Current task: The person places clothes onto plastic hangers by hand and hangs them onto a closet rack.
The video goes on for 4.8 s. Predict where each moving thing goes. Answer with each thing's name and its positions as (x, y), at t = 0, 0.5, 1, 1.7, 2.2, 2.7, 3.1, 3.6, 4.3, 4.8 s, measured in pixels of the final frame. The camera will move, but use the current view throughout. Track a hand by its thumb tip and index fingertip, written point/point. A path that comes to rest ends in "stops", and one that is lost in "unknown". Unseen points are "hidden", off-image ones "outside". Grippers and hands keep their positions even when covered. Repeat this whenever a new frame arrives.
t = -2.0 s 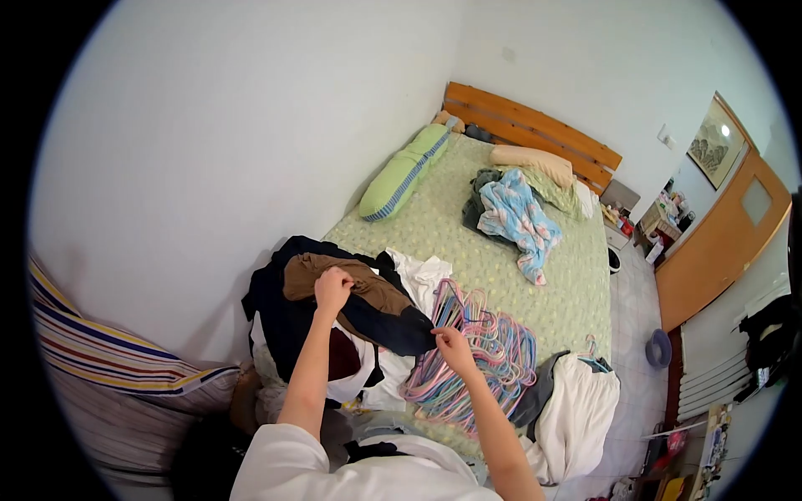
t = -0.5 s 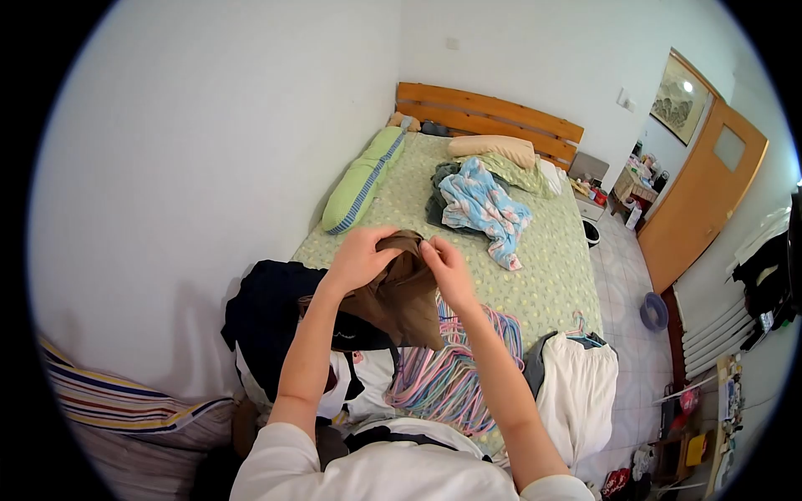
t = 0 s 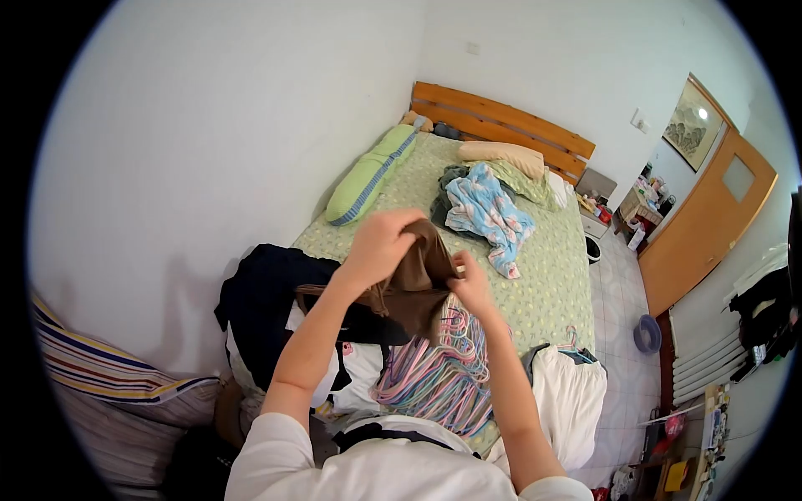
brown long-sleeved top: (411, 286) (375, 240) (474, 243) (565, 279) (499, 274) (464, 309) (421, 333) (402, 367) (433, 365) (362, 381)
left hand: (412, 233)/(417, 220) (306, 166)/(316, 166) (394, 185)/(395, 179) (443, 283)/(445, 285) (517, 206)/(521, 227) (458, 251)/(475, 245) (321, 221)/(334, 211) (299, 238)/(319, 236) (301, 297)/(318, 295) (258, 318)/(278, 295)
right hand: (453, 277)/(455, 260) (540, 265)/(538, 270) (638, 249)/(635, 228) (702, 259)/(702, 238) (565, 264)/(567, 251) (481, 280)/(488, 262) (524, 305)/(528, 302) (465, 369)/(470, 363) (597, 342)/(624, 320) (529, 402)/(515, 410)

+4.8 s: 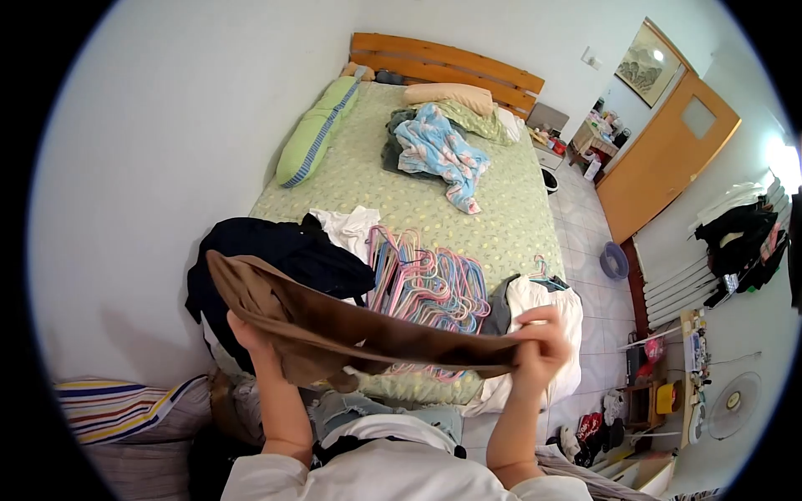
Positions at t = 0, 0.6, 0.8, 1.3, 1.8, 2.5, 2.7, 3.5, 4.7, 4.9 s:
brown long-sleeved top: (351, 336) (365, 342) (368, 334) (361, 344) (364, 339) (373, 347) (368, 337) (375, 354) (374, 345) (385, 343)
purple plastic hanger: hidden (407, 263) (407, 263) (390, 263) (380, 253) (535, 236) (522, 267) (406, 304) (333, 304) (338, 303)
left hand: (229, 295)/(245, 265) (337, 315)/(342, 302) (341, 330)/(344, 313) (348, 365)/(350, 354) (344, 335)/(343, 320) (363, 309)/(351, 279) (361, 293)/(339, 256) (393, 302)/(389, 287) (317, 304)/(314, 298) (318, 301)/(317, 300)
right hand: (525, 328)/(513, 337) (420, 338)/(413, 335) (408, 300)/(403, 296) (390, 296)/(392, 287) (388, 281)/(385, 264) (534, 303)/(537, 287) (539, 318)/(541, 300) (432, 335)/(428, 320) (463, 326)/(464, 317) (474, 313)/(474, 305)

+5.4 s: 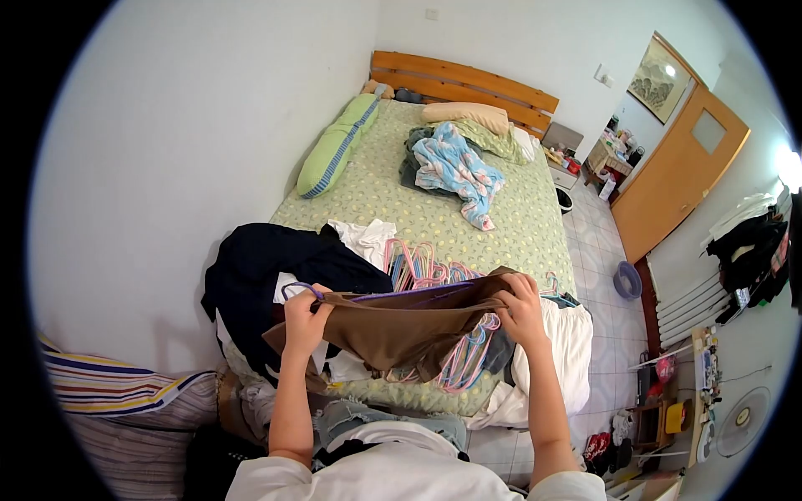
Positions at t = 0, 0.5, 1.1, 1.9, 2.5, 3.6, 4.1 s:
brown long-sleeved top: (403, 332) (396, 339) (403, 323) (430, 320) (560, 351) (585, 341) (564, 339)
purple plastic hanger: (351, 298) (402, 311) (438, 269) (479, 252) (610, 346) (594, 288) (570, 290)
left hand: (333, 298)/(333, 298) (388, 315)/(390, 300) (341, 283)/(340, 280) (367, 265)/(364, 260) (498, 341)/(512, 336) (564, 299)/(565, 295) (546, 292)/(547, 289)
right hand: (496, 308)/(497, 297) (432, 321)/(433, 313) (476, 288)/(477, 281) (524, 288)/(528, 282) (640, 357)/(643, 354) (611, 308)/(611, 308) (586, 307)/(586, 307)

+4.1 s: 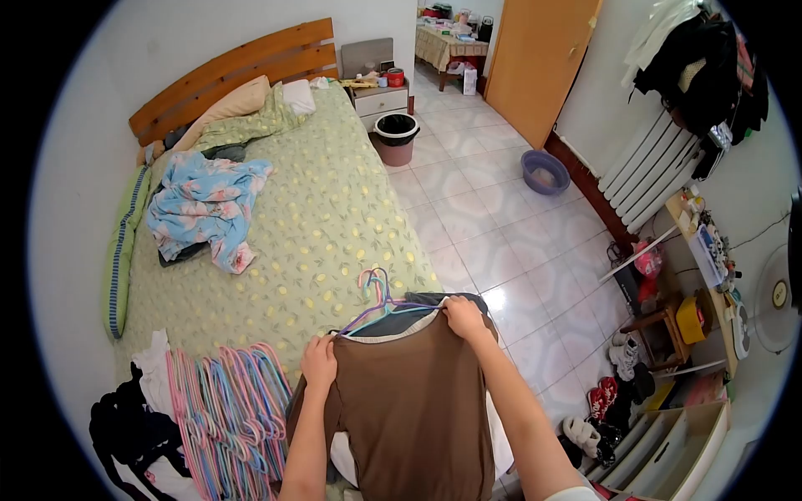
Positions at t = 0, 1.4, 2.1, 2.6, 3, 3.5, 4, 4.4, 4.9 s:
brown long-sleeved top: (411, 407) (412, 405) (424, 441) (405, 487) outside hidden hidden hidden hidden
purple plastic hanger: (388, 306) (384, 307) (409, 356) (394, 417) (388, 496) hidden hidden hidden hidden
white and gray tops on hangers: (399, 324) (404, 326) (372, 369) (340, 387) (337, 421) outside hidden hidden hidden
left hand: (330, 346)/(331, 339) (386, 322)/(382, 313) (424, 346)/(428, 337) (411, 405)/(427, 411) outside unknown
right hand: (445, 312)/(447, 310) (422, 309)/(427, 296) (444, 368)/(450, 353) (454, 431)/(467, 415) outside/(533, 488) unknown

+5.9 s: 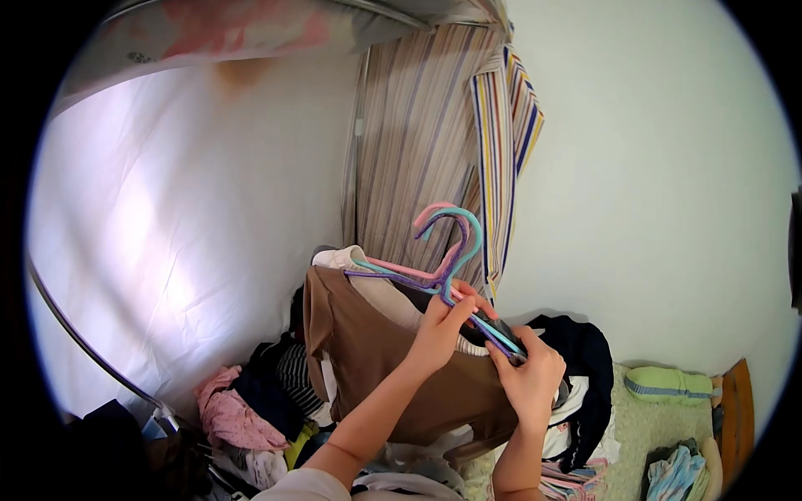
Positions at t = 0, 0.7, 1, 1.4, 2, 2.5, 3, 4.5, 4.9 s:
brown long-sleeved top: (401, 369) (422, 233) (431, 176) (418, 131) (415, 131) (415, 146) (425, 141) (612, 304) (612, 304)
purple plastic hanger: (442, 287) (423, 146) (435, 80) (429, 39) (411, 34) (405, 46) (419, 52) hidden hidden
white and gray tops on hangers: (388, 298) (366, 193) (419, 300) (398, 270) (394, 274) (394, 284) (406, 275) (417, 311) (417, 311)
navy garment with white trim: (579, 357) (579, 357) (579, 357) (579, 357) (579, 357) (579, 357) (579, 357) (579, 357) (568, 377)
left hand: (469, 300)/(469, 303) (442, 147)/(442, 148) (449, 87)/(451, 91) (437, 46)/(438, 49) (417, 43)/(417, 45) (413, 53)/(415, 60) (433, 94)/(429, 79) (580, 438)/(586, 436) (581, 431)/(594, 429)
right hand: (492, 344)/(513, 338) (473, 181)/(479, 169) (476, 122)/(473, 107) (458, 80)/(456, 66) (437, 74)/(438, 57) (433, 83)/(432, 66) (441, 94)/(445, 76) (580, 454)/(587, 447) (589, 455)/(591, 451)

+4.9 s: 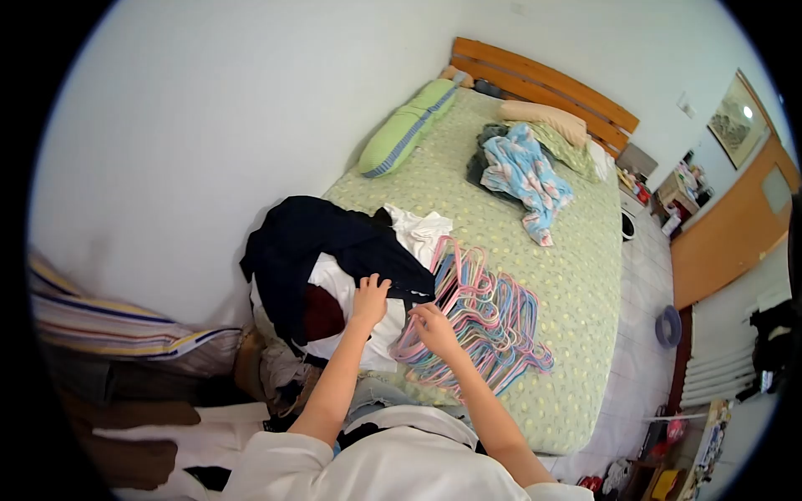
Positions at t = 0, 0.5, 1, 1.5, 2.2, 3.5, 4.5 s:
navy garment with white trim: (326, 244) (333, 249) (328, 249) (330, 249) (330, 249) (441, 205) (608, 269)
pink plastic hanger: (432, 294) (432, 294) (443, 292) (446, 293) (447, 283) (622, 159) (791, 289)
left hand: (382, 300)/(387, 282) (372, 276)/(371, 263) (353, 235)/(352, 225) (344, 266)/(346, 251) (358, 259)/(352, 243) (438, 129)/(437, 114) (637, 129)/(641, 106)
right hand: (417, 320)/(412, 313) (421, 312)/(418, 305) (431, 320)/(437, 308) (431, 328)/(436, 320) (443, 296)/(441, 292) (600, 194)/(600, 185) (752, 260)/(754, 250)

